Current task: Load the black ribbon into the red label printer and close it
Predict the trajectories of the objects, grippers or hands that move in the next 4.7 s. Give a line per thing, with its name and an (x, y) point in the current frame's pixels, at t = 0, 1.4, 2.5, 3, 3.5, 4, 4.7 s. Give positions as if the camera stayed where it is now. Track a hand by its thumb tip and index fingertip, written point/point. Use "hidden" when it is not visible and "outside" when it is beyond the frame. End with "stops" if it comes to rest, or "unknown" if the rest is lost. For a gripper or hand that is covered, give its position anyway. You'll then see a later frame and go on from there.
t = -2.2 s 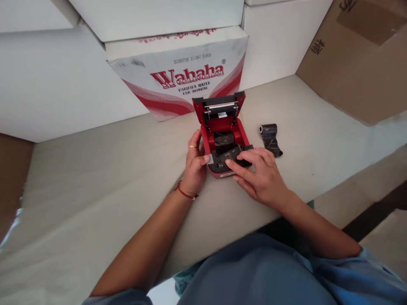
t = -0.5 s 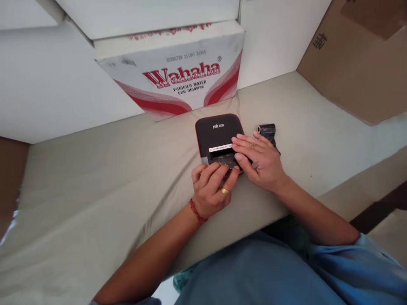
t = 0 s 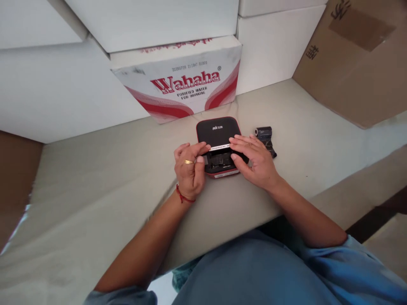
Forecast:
black ribbon roll: hidden (215, 151) (218, 143) (260, 119) (245, 133) stops
black ribbon roll: (264, 133) (264, 133) (264, 133) (264, 133) (264, 133) (279, 139) (222, 143)
left hand: (202, 158)/(208, 145) (207, 161)/(197, 128) (207, 156)/(200, 129) (205, 158)/(200, 130) (205, 159)/(198, 131) (199, 150)/(199, 131) (207, 152)/(201, 133)
right hand: (233, 155)/(225, 149) (230, 166)/(225, 167) (227, 142)/(223, 136) (265, 121)/(263, 119) (265, 134)/(259, 126) (267, 152)/(253, 142) (221, 144)/(211, 139)

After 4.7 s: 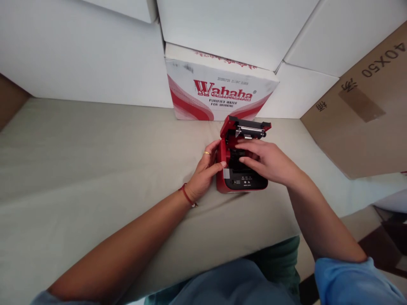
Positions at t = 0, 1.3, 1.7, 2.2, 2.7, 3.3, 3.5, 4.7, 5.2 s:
black ribbon roll: (264, 155) (264, 155) (264, 155) (264, 155) (264, 155) (264, 155) (264, 154) (261, 152) (274, 167)
black ribbon roll: (242, 158) hidden hidden hidden hidden (291, 182) stops
left hand: (226, 163)/(222, 142) (244, 196)/(265, 183) (235, 184)/(244, 156) (231, 170)/(231, 149) (226, 172)/(219, 137) (227, 174)/(219, 140) (226, 173)/(220, 142) (224, 166)/(222, 144) (223, 163)/(222, 145)
right hand: (241, 159)/(231, 150) (283, 148)/(254, 151) (254, 173)/(247, 164) (254, 174)/(248, 163) (253, 181)/(254, 162) (262, 156)/(260, 143) (251, 152)/(244, 152) (256, 156)/(249, 149) (292, 178)/(274, 169)

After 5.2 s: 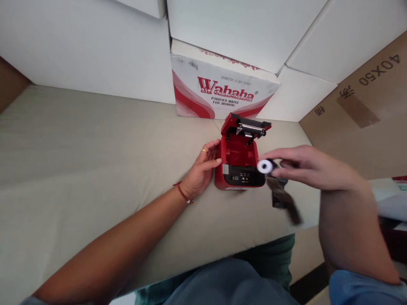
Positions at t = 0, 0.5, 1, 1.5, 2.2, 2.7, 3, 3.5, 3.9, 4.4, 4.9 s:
black ribbon roll: (272, 166) (236, 153) (238, 156) (237, 157) hidden hidden hidden hidden (238, 156) (237, 156) (253, 167)
left hand: (223, 161)/(222, 143) (223, 161)/(221, 144) (219, 163)/(218, 153) (238, 193)/(256, 187) (242, 190)/(255, 184) (226, 168)/(238, 154) (230, 167)/(227, 142) (227, 169)/(217, 133) (228, 168)/(219, 135) (226, 166)/(224, 141) (227, 166)/(224, 141)
right hand: (289, 177)/(272, 168) (239, 155)/(228, 149) (245, 197)/(237, 178) (285, 133)/(274, 122) (256, 169)/(248, 160) (255, 168)/(246, 161) (253, 187)/(244, 179) (254, 194)/(248, 183) (256, 186)/(246, 182) (243, 156)/(236, 153) (260, 164)/(257, 155)

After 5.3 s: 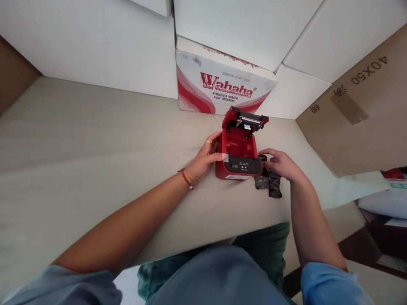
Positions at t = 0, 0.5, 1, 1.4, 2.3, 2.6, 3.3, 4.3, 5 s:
black ribbon roll: (274, 177) (275, 171) (270, 155) (238, 141) (240, 148) (239, 147) hidden hidden hidden
left hand: (226, 155)/(224, 133) (226, 154)/(224, 133) (226, 154)/(224, 133) (226, 155)/(223, 133) (227, 158)/(226, 144) (242, 183)/(260, 175) (240, 180)/(255, 173) (226, 153)/(225, 134) (223, 157)/(217, 126)
right hand: (263, 162)/(260, 155) (278, 174)/(272, 168) (266, 159)/(257, 148) (244, 146)/(235, 137) (245, 185)/(241, 167) (260, 170)/(252, 160) (262, 143)/(248, 144) (248, 161)/(243, 148) (250, 175)/(246, 166)

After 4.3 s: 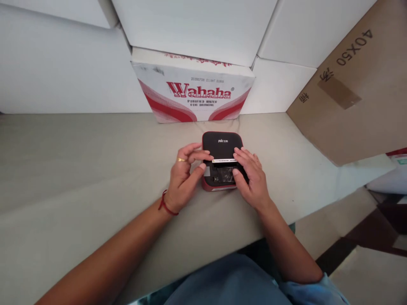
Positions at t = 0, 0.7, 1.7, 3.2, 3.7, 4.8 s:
black ribbon roll: (241, 175) (241, 175) (241, 175) (241, 175) (241, 175) (282, 179)
black ribbon roll: hidden hidden (219, 154) (221, 159) (273, 156) (251, 187)
left hand: (207, 166)/(203, 145) (208, 169)/(198, 135) (196, 150)/(194, 146) (193, 148)/(191, 163) (196, 149)/(194, 160) (206, 163)/(205, 148)
right hand: (235, 170)/(229, 156) (238, 185)/(231, 176) (229, 156)/(224, 150) (233, 158)/(229, 154) (294, 144)/(282, 144) (286, 181)/(279, 168)

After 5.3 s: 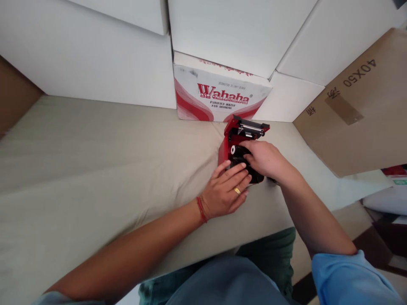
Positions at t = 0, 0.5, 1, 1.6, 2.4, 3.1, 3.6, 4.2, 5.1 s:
black ribbon roll: (239, 152) (237, 152) (239, 154) hidden hidden hidden (239, 155) (238, 155) (264, 161)
left hand: (246, 191)/(253, 177) (245, 187)/(255, 178) (243, 186)/(257, 181) (243, 187)/(258, 181) (229, 162)/(236, 162) (221, 165)/(217, 137) (226, 160)/(220, 143) (222, 158)/(219, 149) (224, 154)/(221, 147)
right hand: (246, 155)/(238, 148) (244, 153)/(237, 149) (279, 122)/(274, 117) (255, 168)/(248, 156) (249, 171)/(246, 155) (251, 186)/(245, 175) (254, 164)/(247, 164) (244, 156)/(239, 151) (270, 163)/(269, 156)

